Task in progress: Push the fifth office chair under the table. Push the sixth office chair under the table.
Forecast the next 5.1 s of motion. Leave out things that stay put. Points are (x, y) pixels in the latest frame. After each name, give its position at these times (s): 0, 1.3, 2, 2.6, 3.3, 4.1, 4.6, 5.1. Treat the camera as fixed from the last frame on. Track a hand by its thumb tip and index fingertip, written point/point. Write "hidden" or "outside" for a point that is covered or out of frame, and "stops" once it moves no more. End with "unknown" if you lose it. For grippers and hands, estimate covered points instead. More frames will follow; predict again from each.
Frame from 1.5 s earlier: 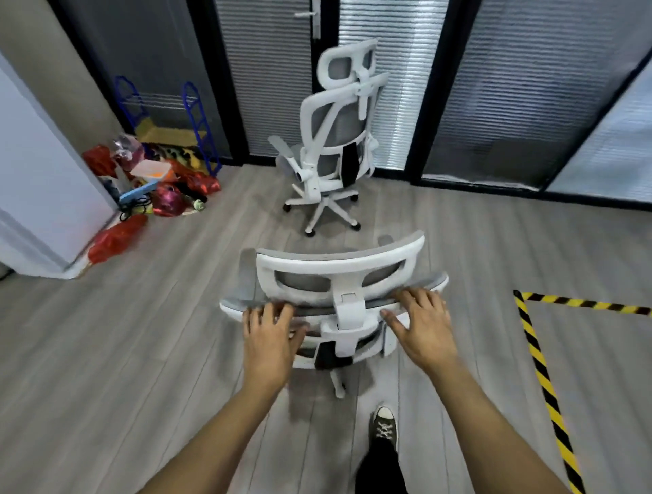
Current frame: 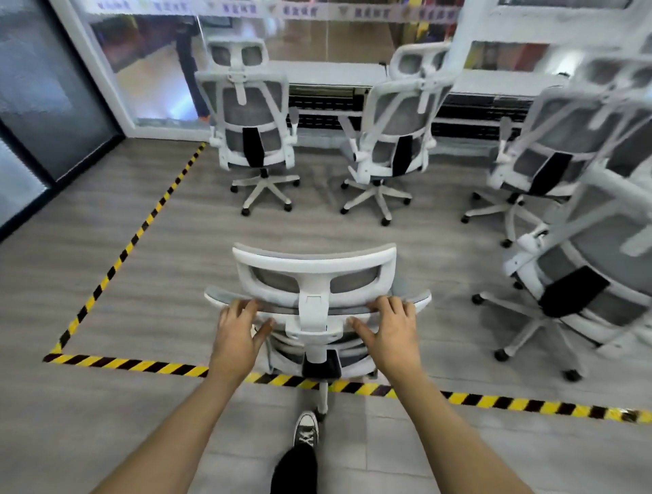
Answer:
white mesh office chair: (318, 326) (402, 246) (368, 249) stops
left hand: (271, 320)/(264, 310) (378, 208)/(376, 196) (157, 275)/(135, 259) outside unknown
right hand: (353, 317)/(372, 312) (435, 206)/(437, 197) (193, 259)/(175, 236) outside unknown

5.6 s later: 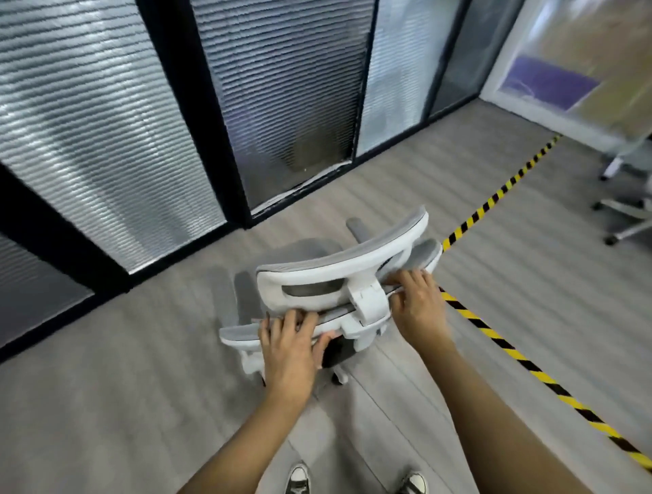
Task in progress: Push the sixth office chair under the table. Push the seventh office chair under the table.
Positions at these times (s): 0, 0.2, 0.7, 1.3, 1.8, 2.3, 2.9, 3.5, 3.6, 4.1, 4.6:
white mesh office chair: (336, 311) (394, 313) (543, 337) outside outside outside outside outside outside outside hidden
left hand: (326, 335)/(312, 321) (417, 333)/(402, 320) outside/(643, 315) outside outside outside outside outside outside outside outside
right hand: (401, 296)/(398, 291) (500, 318)/(496, 310) outside outside outside outside outside outside outside outside outside

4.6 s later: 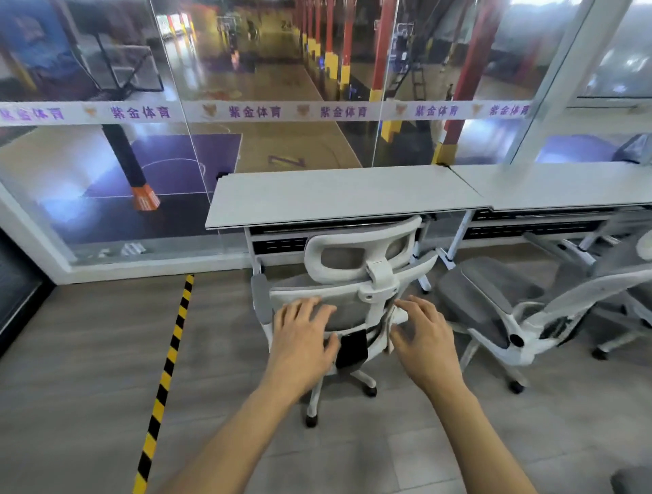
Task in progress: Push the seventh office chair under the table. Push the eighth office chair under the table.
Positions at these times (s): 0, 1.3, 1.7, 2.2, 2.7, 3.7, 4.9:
white mesh office chair: (348, 304) (334, 309) (329, 303) (327, 300) (325, 298) (319, 306) (319, 306)
white mesh office chair: (550, 300) (550, 300) (550, 300) (550, 300) (550, 300) (550, 300) (596, 282)
left hand: (334, 332)/(332, 307) (322, 269)/(288, 261) (302, 267)/(277, 254) (303, 273)/(276, 253) (302, 279)/(281, 253) (548, 271)/(546, 260) outside
right hand: (394, 328)/(395, 305) (387, 272)/(397, 261) (374, 268)/(385, 258) (372, 262)/(384, 254) (379, 263)/(387, 249) (592, 266)/(600, 247) outside

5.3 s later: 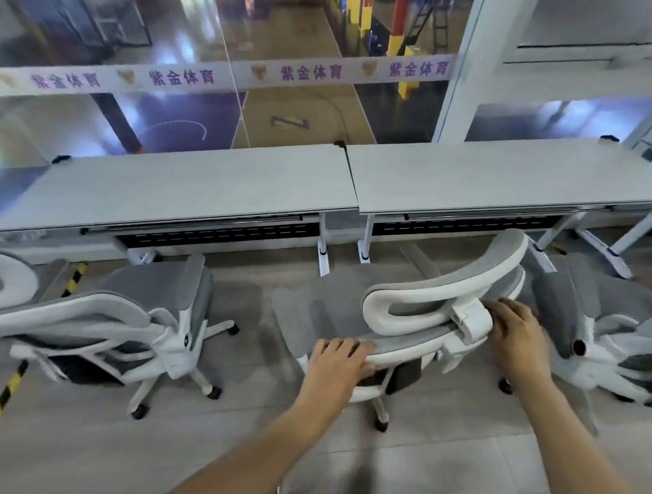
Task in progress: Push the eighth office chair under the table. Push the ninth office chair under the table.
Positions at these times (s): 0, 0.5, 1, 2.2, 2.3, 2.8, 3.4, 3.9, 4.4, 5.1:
white mesh office chair: (402, 331) (389, 330) (412, 320) (405, 304) (402, 303) (391, 301) outside stops
white mesh office chair: (603, 326) (603, 326) (603, 326) (603, 326) (603, 326) (603, 326) (603, 326) (603, 326) (603, 326) outside
left hand: (365, 365)/(364, 352) (339, 338)/(320, 319) (362, 316)/(343, 302) (353, 303)/(344, 290) (357, 305)/(349, 293) (341, 302)/(336, 294) (529, 298)/(518, 282) outside/(650, 250) outside outside
right hand: (490, 319)/(481, 307) (446, 328)/(451, 314) (467, 320)/(471, 306) (461, 298)/(463, 282) (462, 297)/(464, 281) (449, 294)/(453, 281) (546, 258)/(547, 243) outside outside outside

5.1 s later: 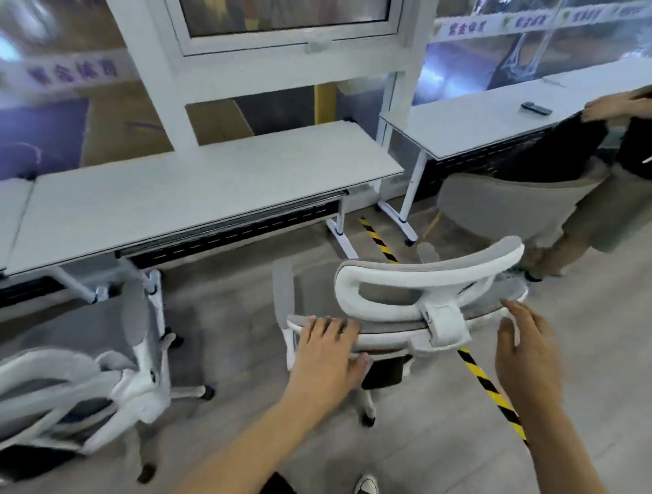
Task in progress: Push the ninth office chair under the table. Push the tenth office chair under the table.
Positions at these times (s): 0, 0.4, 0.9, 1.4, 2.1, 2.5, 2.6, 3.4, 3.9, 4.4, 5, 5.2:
white mesh office chair: (402, 326) (418, 327) (389, 292) (364, 270) (366, 275) (361, 281) (494, 443) stops
left hand: (362, 353)/(355, 331) (368, 355)/(353, 342) (341, 313)/(326, 303) (318, 291)/(305, 282) (324, 302)/(305, 277) (331, 306)/(323, 282) (342, 307)/(337, 285) (434, 446)/(451, 422) outside outside outside outside
right hand: (506, 325)/(503, 306) (497, 307)/(485, 296) (449, 262)/(438, 258) (422, 247)/(415, 241) (421, 247)/(417, 236) (422, 263)/(421, 245) (424, 275)/(425, 254) (495, 493)/(532, 475) outside outside outside unknown

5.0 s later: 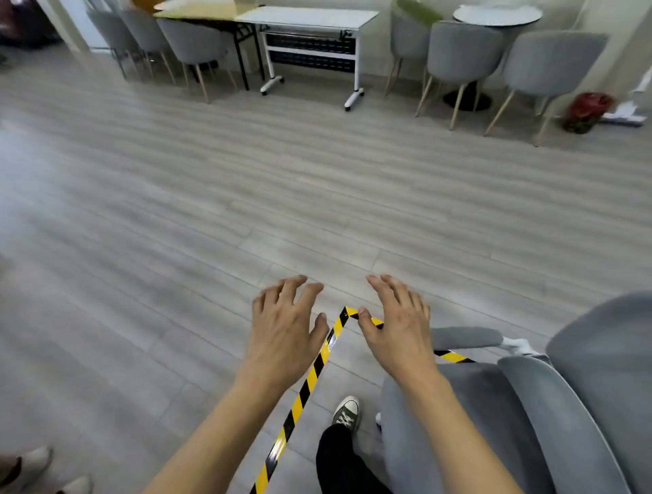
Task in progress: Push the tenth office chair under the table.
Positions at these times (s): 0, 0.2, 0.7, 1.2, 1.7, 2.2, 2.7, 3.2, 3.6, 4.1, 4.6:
white mesh office chair: (550, 413) (550, 413) (550, 413) (550, 413) outside (565, 467) (525, 407) (482, 393) (473, 441) (470, 456) (472, 450)
left hand: (321, 315)/(317, 290) (365, 243)/(366, 226) (489, 178)/(496, 169) (591, 173)/(611, 170) outside outside outside outside outside outside outside
right hand: (365, 309)/(370, 278) (399, 246)/(409, 225) (523, 193)/(544, 181) (643, 193)/outside outside outside (576, 252)/(572, 262) (536, 258)/(522, 270) (514, 306)/(504, 314) (511, 318)/(498, 328) (512, 314)/(500, 323)

